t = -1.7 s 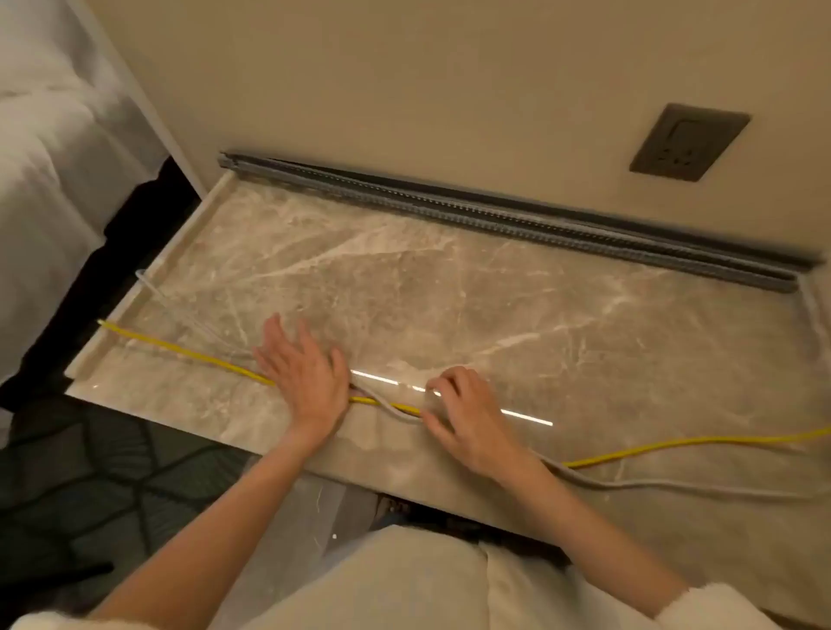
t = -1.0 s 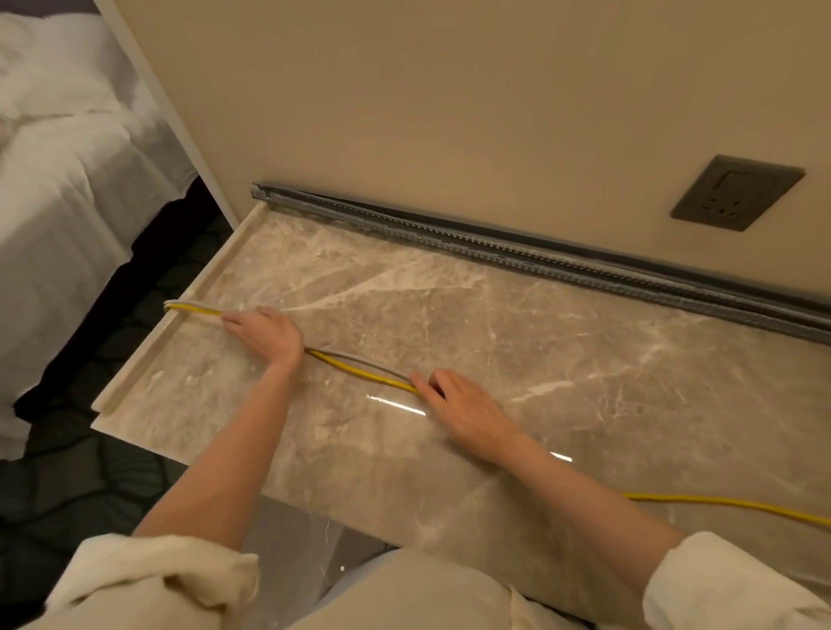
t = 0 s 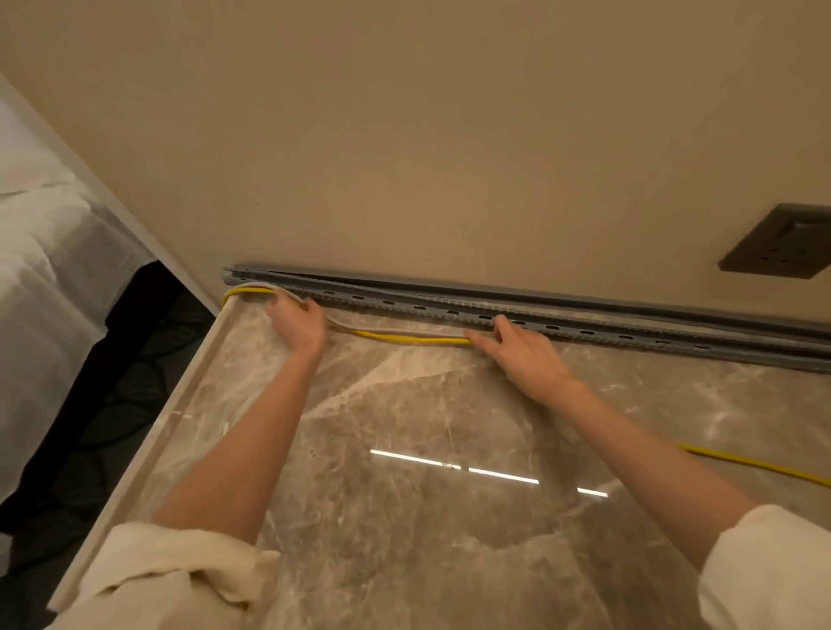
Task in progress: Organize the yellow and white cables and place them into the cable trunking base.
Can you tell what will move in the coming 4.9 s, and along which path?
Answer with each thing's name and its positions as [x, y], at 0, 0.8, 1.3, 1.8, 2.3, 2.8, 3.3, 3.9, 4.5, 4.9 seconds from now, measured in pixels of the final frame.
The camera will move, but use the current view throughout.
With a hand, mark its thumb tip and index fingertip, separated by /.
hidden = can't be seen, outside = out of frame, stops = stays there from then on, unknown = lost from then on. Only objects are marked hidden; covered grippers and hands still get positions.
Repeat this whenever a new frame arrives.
yellow and white cables: [461, 342] [553, 377] [541, 371] [630, 392] [643, 327] [631, 324] [622, 333] [594, 332] [630, 338] [612, 355]
slotted grey trunking base: [545, 333] [545, 333] [545, 333] [545, 333] [545, 333] [545, 333] [545, 333] [545, 333] [545, 333] [563, 351]
left hand: [304, 298]/[293, 302] [527, 391]/[535, 356] [613, 409]/[606, 395] [619, 384]/[613, 382] [603, 333]/[625, 317] [612, 319]/[614, 308] [600, 334]/[598, 331] [672, 349]/[669, 341] [716, 357]/[735, 333] [703, 368]/[712, 355]
right hand: [486, 346]/[472, 314] [664, 449]/[697, 435] [750, 464]/[785, 460] [771, 414]/[791, 409] [811, 359]/[789, 333] [804, 350]/[788, 338] [795, 347]/[784, 342] [808, 376]/[784, 341] outside outside

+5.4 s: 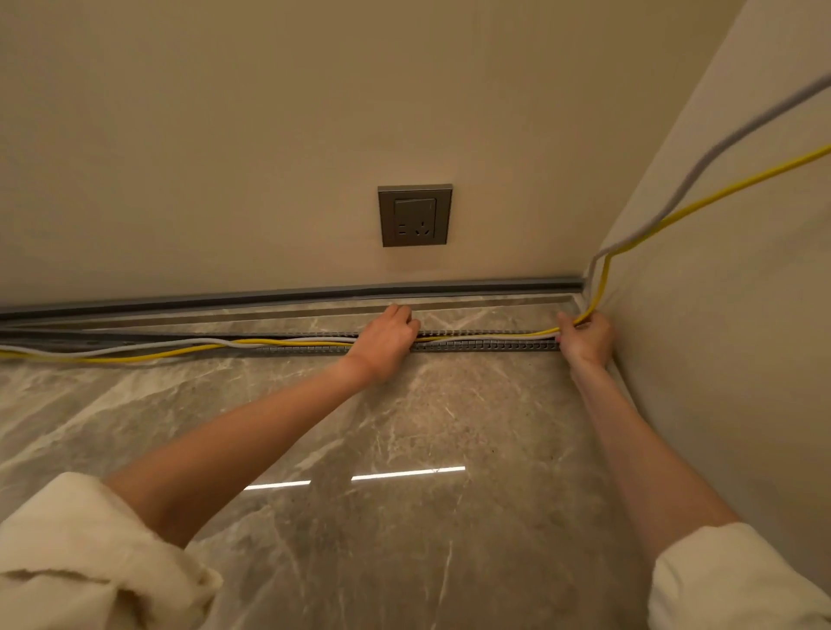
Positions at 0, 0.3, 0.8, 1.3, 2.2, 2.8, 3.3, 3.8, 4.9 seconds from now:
yellow and white cables: [331, 342] [330, 341] [335, 341] [337, 340] [336, 341] [315, 344] [248, 343] [263, 342] [248, 340]
slotted grey trunking base: [335, 347] [336, 347] [342, 346] [350, 342] [349, 350] [296, 359] [205, 355] [212, 353] [191, 346]
left hand: [407, 337]/[412, 326] [407, 338]/[412, 326] [449, 341]/[465, 325] [464, 344]/[486, 327] [442, 357]/[470, 324] [286, 358]/[297, 331] [164, 365]/[168, 334] [118, 368]/[113, 338] [94, 342]/[99, 339]
right hand: [557, 312]/[562, 325] [556, 313]/[565, 327] [558, 318]/[569, 330] [566, 321]/[575, 340] [569, 327]/[585, 332] [417, 352]/[424, 324] [276, 351]/[275, 324] [194, 354]/[193, 332] [182, 348]/[188, 337]

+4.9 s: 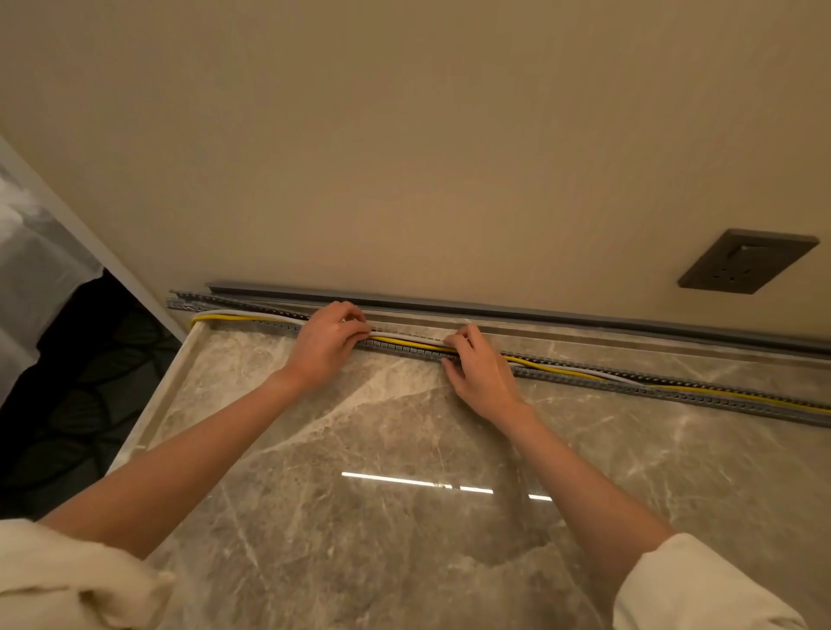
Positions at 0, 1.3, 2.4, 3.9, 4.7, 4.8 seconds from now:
yellow and white cables: [513, 360] [468, 359] [461, 367] [459, 365] [497, 354] [497, 354]
slotted grey trunking base: [517, 369] [457, 363] [451, 368] [448, 367] [502, 365] [502, 365]
left hand: [362, 335]/[364, 333] [200, 323]/[191, 318] [168, 309]/[181, 311] [202, 317]/[206, 299] [411, 322]/[422, 297] [461, 330]/[474, 303]
right hand: [445, 356]/[446, 345] [297, 331]/[283, 304] [313, 332]/[286, 305] [308, 332]/[288, 314] [574, 372]/[585, 333] [609, 380]/[622, 341]

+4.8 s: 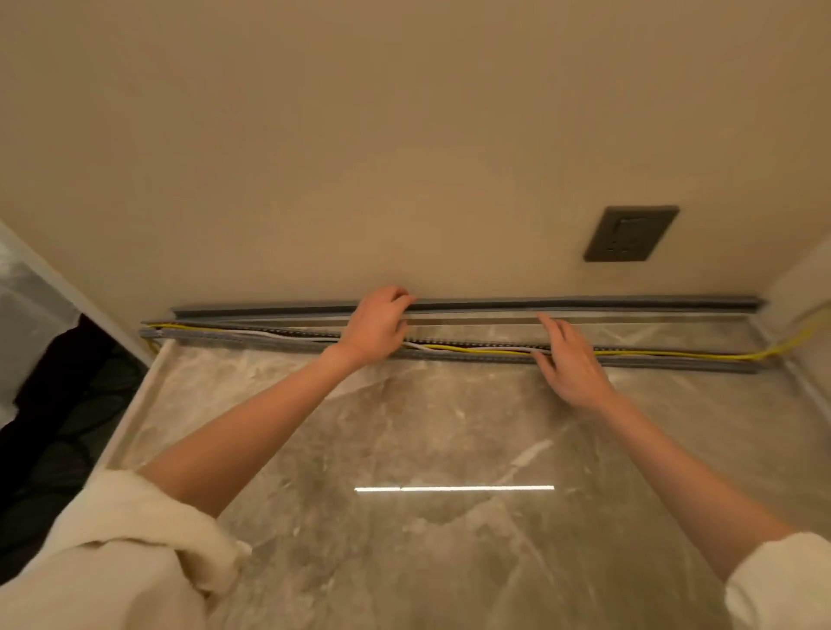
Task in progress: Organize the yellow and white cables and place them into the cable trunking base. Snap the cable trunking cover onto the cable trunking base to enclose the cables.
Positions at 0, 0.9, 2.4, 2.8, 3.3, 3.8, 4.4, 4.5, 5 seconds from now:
slotted grey trunking base: [454, 355] [454, 355] [454, 355] [454, 355] [454, 355] [468, 367] [463, 348] [463, 347] [434, 341]
smooth grey trunking cover: [474, 305] [511, 305] [475, 325] [476, 344] [503, 349] [508, 351] [533, 333] [534, 333] [543, 324]
left hand: [400, 321]/[410, 297] [504, 332]/[497, 302] [561, 337]/[537, 319] [582, 350]/[562, 331] [669, 356]/[650, 347] [660, 363]/[647, 353] [684, 345]/[670, 338] [687, 344]/[672, 336] [715, 328]/[684, 328]
right hand: [535, 349]/[543, 314] [662, 299]/[653, 306] [728, 324]/[729, 341] [724, 339]/[719, 346] [755, 363]/[734, 367] [759, 371]/[748, 374] [802, 320]/[797, 329] [805, 317]/[806, 321] [811, 322]/[798, 297]

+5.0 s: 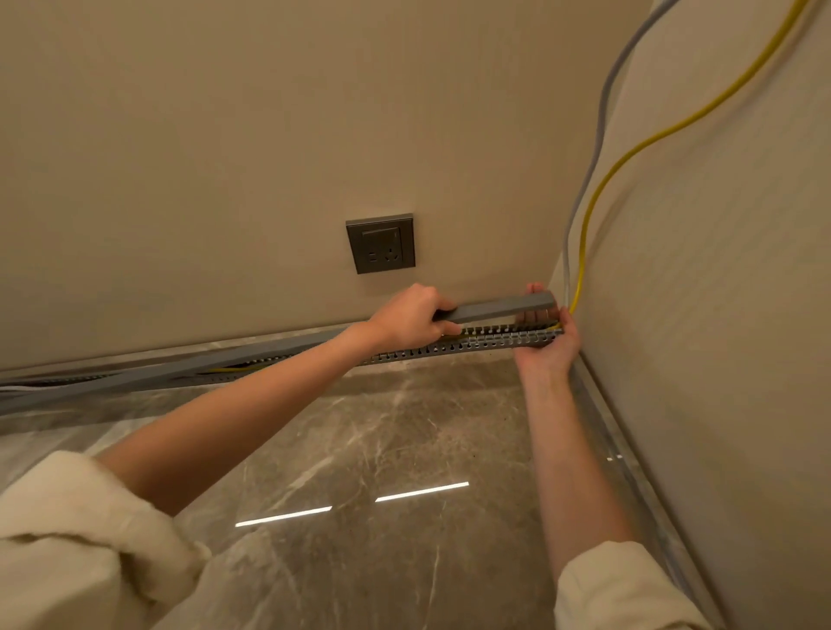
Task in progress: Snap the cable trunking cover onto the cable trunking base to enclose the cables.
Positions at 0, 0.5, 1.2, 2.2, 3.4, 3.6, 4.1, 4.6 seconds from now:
slotted grey trunking base: [279, 362] [350, 365] [360, 365] [314, 360] [299, 367] [297, 372] [293, 372] [320, 378]
smooth grey trunking cover: [299, 343] [291, 348] [289, 353] [303, 342] [300, 349] [298, 353] [293, 353] [319, 360]
left hand: [459, 326]/[434, 329] [463, 340]/[450, 344] [462, 346]/[468, 338] [495, 328]/[482, 329] [461, 349]/[453, 338] [458, 357]/[450, 345] [399, 361]/[390, 353] [419, 365]/[411, 352]
right hand: [555, 308]/[539, 286] [551, 312]/[539, 293] [552, 312]/[549, 320] [577, 314]/[542, 319] [569, 327]/[540, 333] [561, 336]/[538, 336] [555, 309]/[529, 309] [501, 338]/[501, 354]

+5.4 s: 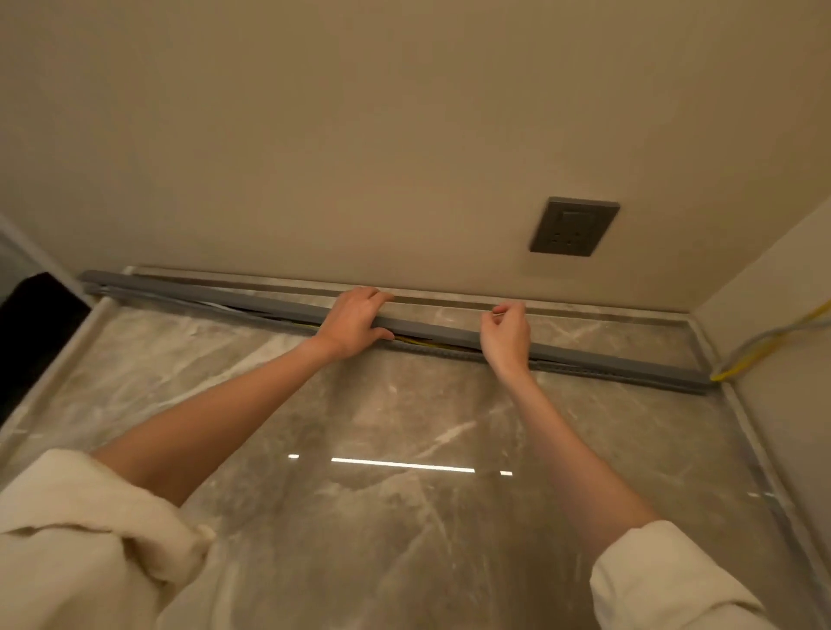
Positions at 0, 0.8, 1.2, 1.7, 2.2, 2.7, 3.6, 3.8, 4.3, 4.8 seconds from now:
slotted grey trunking base: [409, 348] [393, 342] [347, 322] [354, 323] [341, 323] [249, 325] [231, 325] [234, 332] [326, 338] [318, 331]
smooth grey trunking cover: [409, 330] [382, 323] [340, 313] [347, 315] [334, 315] [153, 286] [120, 294] [300, 316] [314, 327] [298, 322]
left hand: [394, 334]/[389, 295] [173, 304]/[167, 268] [137, 298]/[143, 274] [138, 300]/[144, 282] [120, 308]/[127, 281] [127, 299]/[127, 276] [104, 256]/[82, 291] [119, 274]/[90, 300] [116, 281]/[85, 302] [117, 258]/[110, 288]
right hand: [489, 313]/[494, 311] [241, 297]/[242, 286] [196, 297]/[213, 297] [195, 292]/[219, 298] [178, 280]/[200, 299] [180, 280]/[181, 305] [160, 297]/[157, 320] [165, 300]/[156, 316] [161, 289]/[166, 312] [200, 321]/[243, 324]

